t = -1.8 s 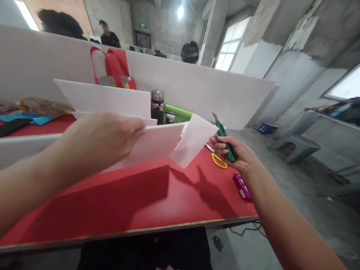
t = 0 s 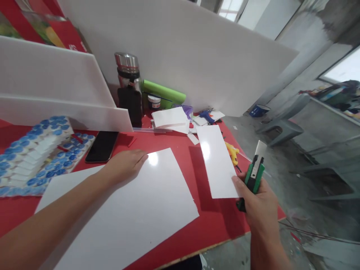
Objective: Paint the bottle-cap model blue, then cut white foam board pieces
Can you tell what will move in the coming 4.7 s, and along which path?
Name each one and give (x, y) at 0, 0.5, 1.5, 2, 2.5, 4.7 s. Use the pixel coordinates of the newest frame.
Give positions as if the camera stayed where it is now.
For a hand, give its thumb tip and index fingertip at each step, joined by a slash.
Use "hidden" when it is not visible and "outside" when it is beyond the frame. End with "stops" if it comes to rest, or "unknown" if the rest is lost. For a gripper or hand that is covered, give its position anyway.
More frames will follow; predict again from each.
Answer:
stained white foam board: (127, 210) (137, 212) (133, 159) (176, 185) (174, 204) (171, 181)
small rectangular white foam piece: (218, 161) (172, 112) (150, 124) stops
green utility knife: (253, 175) (210, 122) (250, 159) (224, 162) (220, 152) (228, 148)
left hand: (146, 156)/(147, 158) (152, 156)/(147, 168) (208, 115)/(198, 130) (146, 213)/(153, 204) (117, 179)/(118, 169) (139, 215)/(140, 198)
right hand: (233, 177)/(239, 177) (198, 128)/(202, 126) (246, 151)/(235, 159) (212, 169)/(219, 165) (209, 160)/(216, 155) (212, 154)/(220, 150)

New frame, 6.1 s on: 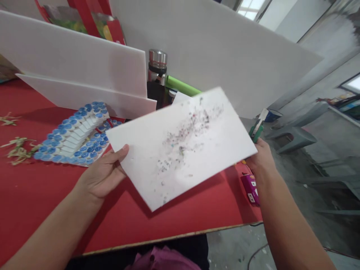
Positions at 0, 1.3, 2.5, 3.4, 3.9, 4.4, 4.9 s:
stained white foam board: (181, 148) (211, 159) (240, 61) (200, 82) (198, 78) stops
green utility knife: (258, 129) (278, 142) (283, 75) (228, 92) (229, 108) (158, 142) (142, 135)
left hand: (130, 148)/(134, 137) (167, 156)/(167, 147) unknown
right hand: (237, 137)/(244, 139) (259, 145)/(267, 149) (264, 77)/(272, 76) (217, 92)/(222, 94) (220, 105)/(221, 108) (180, 153)/(185, 132) (178, 175)/(175, 149)

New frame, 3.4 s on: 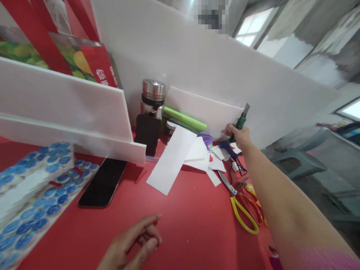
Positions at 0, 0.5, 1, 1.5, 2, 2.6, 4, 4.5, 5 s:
green utility knife: (240, 124) (252, 156) (147, 210) (120, 205) (112, 209) hidden (100, 194) (119, 200) (117, 197)
left hand: (153, 233)/(162, 218) (141, 219)/(153, 208) (155, 244)/(157, 212) (141, 235)/(144, 212) (136, 238)/(141, 216) unknown
right hand: (226, 123)/(231, 124) (238, 151)/(238, 151) (181, 235)/(188, 188) outside/(173, 210) outside/(153, 252) outside outside/(185, 239) outside/(203, 230) (183, 178)/(196, 168)

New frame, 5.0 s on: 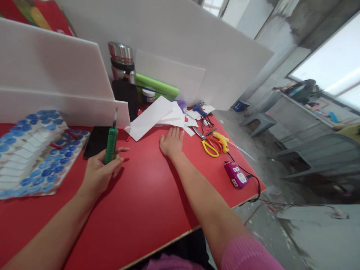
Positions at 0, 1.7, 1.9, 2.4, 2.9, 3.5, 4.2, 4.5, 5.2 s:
small rectangular white foam piece: (149, 119) (149, 119) (149, 119) (172, 122) (178, 133) (180, 137) stops
green utility knife: (111, 144) (113, 147) (112, 150) (122, 150) (147, 166) (146, 167) (133, 172) (133, 172) hidden
long white foam board strip: (63, 109) (63, 109) (63, 109) (63, 109) (63, 109) (23, 104) outside (158, 138) (161, 185)
left hand: (125, 156)/(126, 150) (127, 160)/(128, 153) (127, 161)/(127, 155) (129, 164)/(132, 158) (144, 174)/(144, 171) (146, 175)/(144, 168) (111, 153)/(114, 142) (75, 143)/(104, 137) (112, 171)/(117, 160)
right hand: (163, 136)/(173, 129) (220, 188)/(219, 180) (145, 126)/(153, 131) (166, 128)/(170, 136) (173, 121)/(172, 126) (113, 112)/(115, 112) (160, 100)/(162, 104) (230, 150)/(230, 148) (214, 156)/(213, 155)

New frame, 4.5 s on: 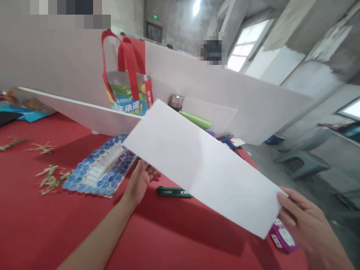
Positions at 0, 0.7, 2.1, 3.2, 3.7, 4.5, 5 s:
green utility knife: (175, 193) hidden (271, 179) (239, 193) (200, 198) stops
long white foam board strip: (202, 167) (196, 213) (197, 198) (227, 175) stops
large glossy white foam board: (90, 116) (90, 116) (90, 116) (90, 116) (90, 116) (125, 113) (220, 157)
left hand: (142, 159)/(154, 156) (161, 187)/(161, 177) (164, 185)/(164, 179) (190, 183)/(192, 181) (175, 183)/(178, 177) (171, 180)/(174, 172) (169, 177)/(171, 164)
right hand: (275, 194)/(272, 190) (251, 195)/(248, 192) (264, 194)/(260, 185) (234, 212)/(230, 201) (227, 209)/(207, 195) (164, 116)/(166, 115) (270, 162)/(268, 162)

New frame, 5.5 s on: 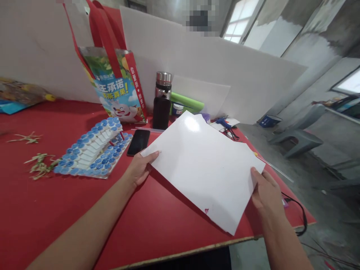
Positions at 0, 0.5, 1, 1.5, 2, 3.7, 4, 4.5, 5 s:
large glossy white foam board: (202, 169) (200, 177) (202, 177) (201, 182) (200, 182) (248, 189) (201, 196) (190, 185) (194, 188)
small white scrap: hidden hidden hidden hidden hidden (216, 129) (216, 129) (213, 124) (223, 124)
left hand: (161, 153)/(160, 148) (151, 144)/(165, 146) (148, 141)/(166, 146) (163, 158)/(161, 156) (141, 139)/(164, 150) (213, 188)/(217, 178) (172, 177)/(179, 183) (164, 179)/(172, 176) (164, 178)/(174, 175)
right hand: (250, 167)/(251, 167) (212, 157)/(210, 146) (168, 147)/(166, 153) (170, 158)/(167, 160) (188, 145)/(187, 141) (294, 206)/(288, 206) (290, 178)/(293, 205) (207, 130)/(210, 134) (234, 127)/(236, 126)

